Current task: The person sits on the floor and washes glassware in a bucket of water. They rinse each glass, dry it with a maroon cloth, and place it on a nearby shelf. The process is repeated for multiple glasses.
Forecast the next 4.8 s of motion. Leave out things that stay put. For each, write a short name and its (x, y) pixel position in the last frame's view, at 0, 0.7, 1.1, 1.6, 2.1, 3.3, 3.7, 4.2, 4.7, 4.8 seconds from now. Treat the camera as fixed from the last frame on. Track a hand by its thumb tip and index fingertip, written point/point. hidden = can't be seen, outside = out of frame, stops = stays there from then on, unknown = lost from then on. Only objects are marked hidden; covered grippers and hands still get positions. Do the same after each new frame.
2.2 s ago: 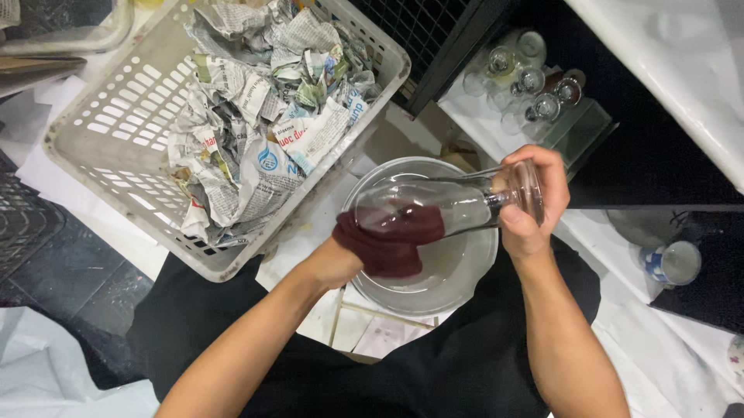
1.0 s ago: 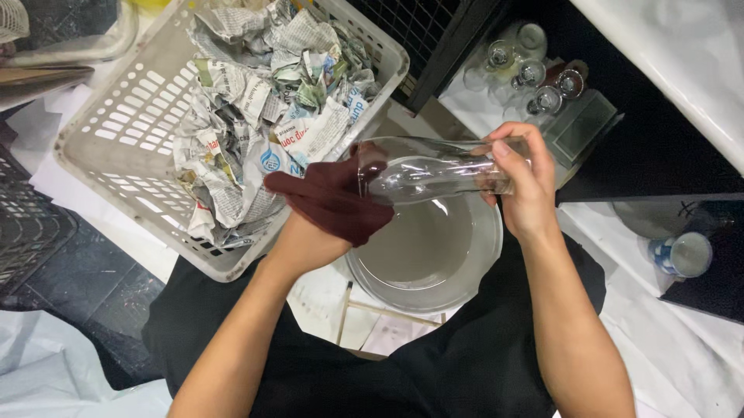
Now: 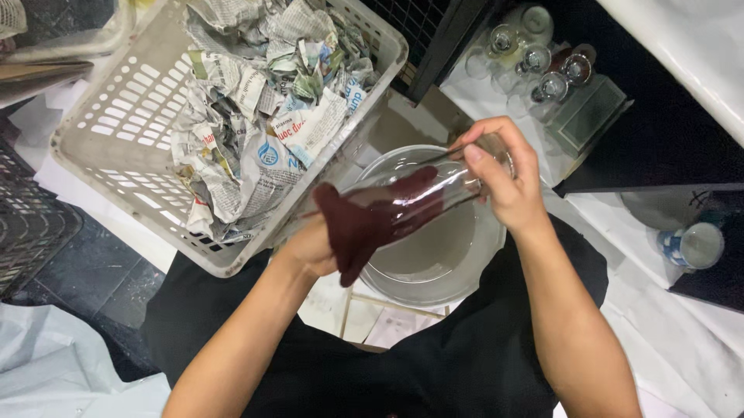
tall curved clear beer glass: (428, 189) (414, 220) (411, 234) (437, 226) (435, 207) (444, 189) (413, 202) (417, 197) (435, 177) (433, 180)
maroon cloth: (366, 221) (379, 259) (389, 269) (406, 283) (385, 248) (383, 250) (376, 261) (392, 246) (373, 306) (373, 309)
left hand: (380, 203)/(414, 190) (404, 289)/(437, 215) (405, 294)/(432, 240) (414, 312)/(449, 265) (372, 204)/(425, 188) (373, 229)/(411, 227) (392, 276)/(409, 255) (425, 246)/(428, 208) (417, 320)/(428, 262) (417, 330)/(434, 274)
right hand: (472, 152)/(470, 143) (444, 163)/(443, 161) (437, 178)/(436, 173) (482, 171)/(466, 155) (481, 168)/(475, 149) (484, 168)/(461, 112) (445, 153)/(417, 134) (436, 155)/(419, 132) (465, 123)/(436, 126) (467, 124)/(437, 125)

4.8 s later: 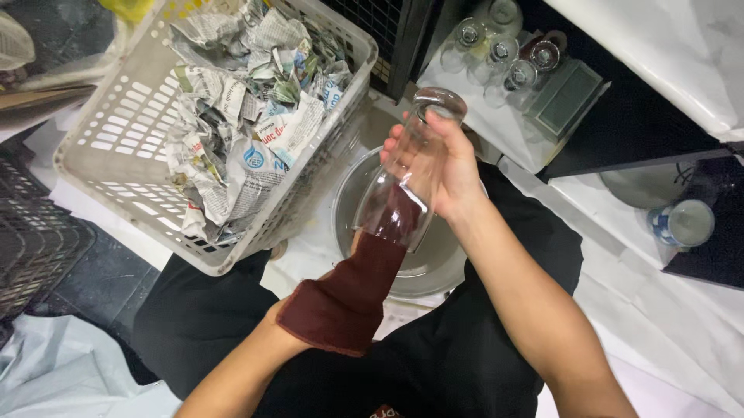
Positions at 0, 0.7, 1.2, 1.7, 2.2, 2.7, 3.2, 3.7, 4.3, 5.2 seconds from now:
tall curved clear beer glass: (409, 171) (414, 192) (429, 217) (452, 207) (430, 165) (453, 179) (397, 178) (391, 212) (325, 176) (306, 166)
maroon cloth: (346, 296) (398, 252) (428, 292) (424, 300) (395, 244) (350, 232) (373, 214) (372, 228) (319, 183) (306, 174)
left hand: (392, 316)/(405, 261) (442, 258)/(430, 196) (471, 310)/(471, 228) (370, 266)/(413, 220) (430, 234)/(439, 193) (297, 218)/(336, 196) (428, 246)/(408, 218) (412, 241)/(405, 214) (331, 162)/(327, 150) (316, 152)/(314, 145)
right hand: (436, 113)/(411, 117) (441, 133)/(402, 125) (458, 185)/(397, 149) (498, 170)/(436, 124) (452, 106)/(438, 119) (482, 117)/(438, 107) (368, 181)/(378, 140) (390, 201)/(354, 160) (368, 240)/(371, 137) (343, 240)/(362, 153)

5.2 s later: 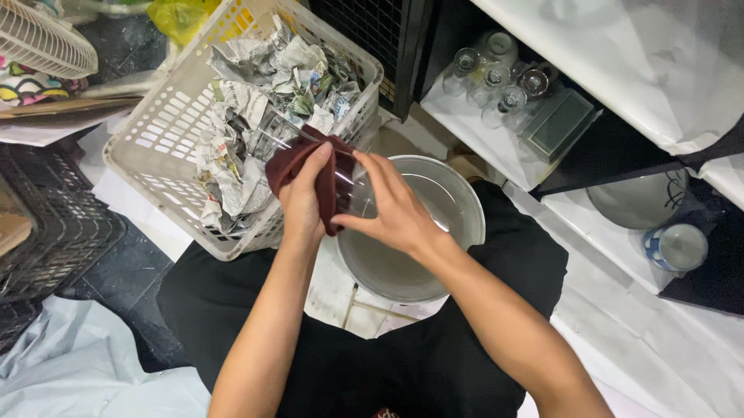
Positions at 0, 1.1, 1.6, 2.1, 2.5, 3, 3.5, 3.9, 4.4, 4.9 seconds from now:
tall curved clear beer glass: (312, 163) (408, 183) (399, 198) (397, 209) (425, 160) (418, 172) (418, 182) (429, 166) (419, 169) (429, 164)
maroon cloth: (312, 172) (393, 235) (392, 243) (376, 234) (377, 212) (392, 233) (348, 208) (365, 206) (367, 215) (348, 214)
left hand: (321, 153)/(321, 148) (352, 190)/(381, 182) (368, 198)/(390, 191) (361, 186)/(382, 183) (405, 222)/(389, 203) (379, 229)/(379, 183) (331, 185)/(346, 173) (389, 228)/(384, 198) (329, 184)/(351, 182) (400, 229)/(378, 207)
right hand: (337, 228)/(357, 152) (406, 178)/(412, 131) (379, 226)/(384, 152) (386, 247)/(385, 170) (401, 202)/(419, 144) (403, 208)/(417, 143) (385, 209)/(417, 148) (423, 190)/(441, 132) (407, 204)/(426, 136) (428, 180)/(440, 132)

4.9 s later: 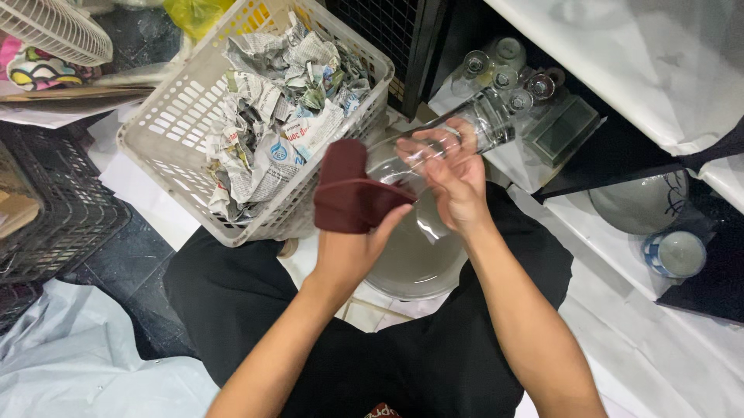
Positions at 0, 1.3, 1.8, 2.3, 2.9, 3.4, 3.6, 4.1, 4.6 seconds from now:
tall curved clear beer glass: (432, 151) (437, 154) (438, 171) (704, 78) hidden hidden hidden hidden hidden
maroon cloth: (352, 195) (376, 202) (380, 215) (396, 229) (385, 236) (390, 235) (391, 234) (363, 191) (306, 180)
left hand: (403, 212)/(382, 190) (354, 177)/(374, 174) (380, 197)/(384, 184) (404, 221)/(409, 208) (399, 225)/(404, 222) (405, 218)/(409, 223) (403, 230)/(405, 224) (360, 219)/(364, 179) (304, 163)/(289, 174)
right hand: (431, 166)/(444, 121) (409, 183)/(431, 127) (407, 192)/(455, 132) (628, 70)/outside unknown

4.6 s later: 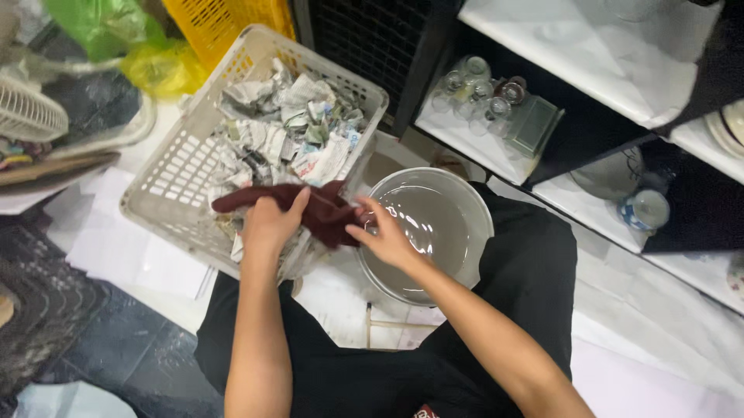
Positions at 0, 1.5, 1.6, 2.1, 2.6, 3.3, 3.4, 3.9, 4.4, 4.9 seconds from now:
maroon cloth: (305, 209) (281, 217) stops
tall clear glass tumbler: outside outside outside outside (579, 237) (390, 236) (387, 235) (397, 233) (391, 240) (396, 253)
left hand: (309, 193)/(291, 207) (390, 264)/(392, 253) (388, 265)/(391, 254) (396, 271)/(400, 261) (407, 261)/(410, 243) (403, 265)/(384, 241) (396, 264)/(376, 241) (410, 258)/(374, 240) (411, 258)/(383, 248) (411, 277)/(384, 259)
right hand: (350, 230)/(355, 200) outside outside outside (664, 265)/(700, 256) (406, 224)/(413, 218) (401, 225)/(406, 220) (406, 204)/(408, 211) (397, 211)/(398, 211) (391, 233)/(406, 233)

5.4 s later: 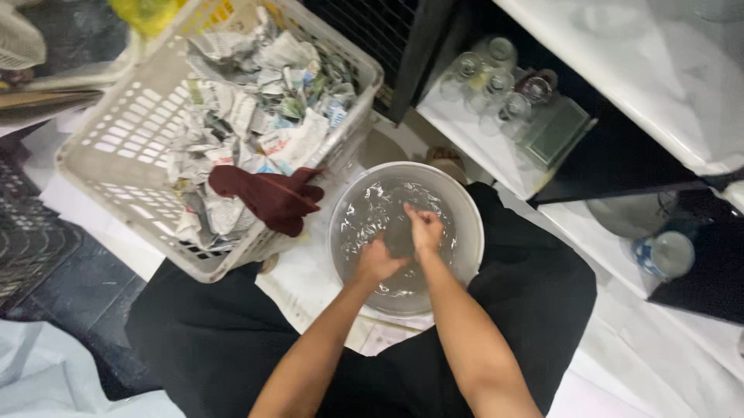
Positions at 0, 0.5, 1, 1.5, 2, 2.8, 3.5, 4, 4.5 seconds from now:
tall clear glass tumbler: (399, 236) (408, 233) (395, 247) (401, 232) (396, 243) (397, 241) (414, 220) (412, 259) (411, 229)
left hand: (409, 262)/(382, 230) (403, 256)/(393, 217) (382, 264)/(380, 243) (411, 249)/(383, 233) (384, 224)/(384, 238) (376, 237)/(373, 235) (371, 253)/(371, 247) (363, 257)/(368, 254) (362, 254)/(367, 246)
right hand: (408, 206)/(416, 217) (426, 202)/(420, 210) (397, 230)/(388, 239) (410, 210)/(430, 214) (391, 225)/(384, 236) (393, 244)/(420, 237) (402, 244)/(426, 221) (394, 246)/(415, 254) (396, 244)/(427, 222)

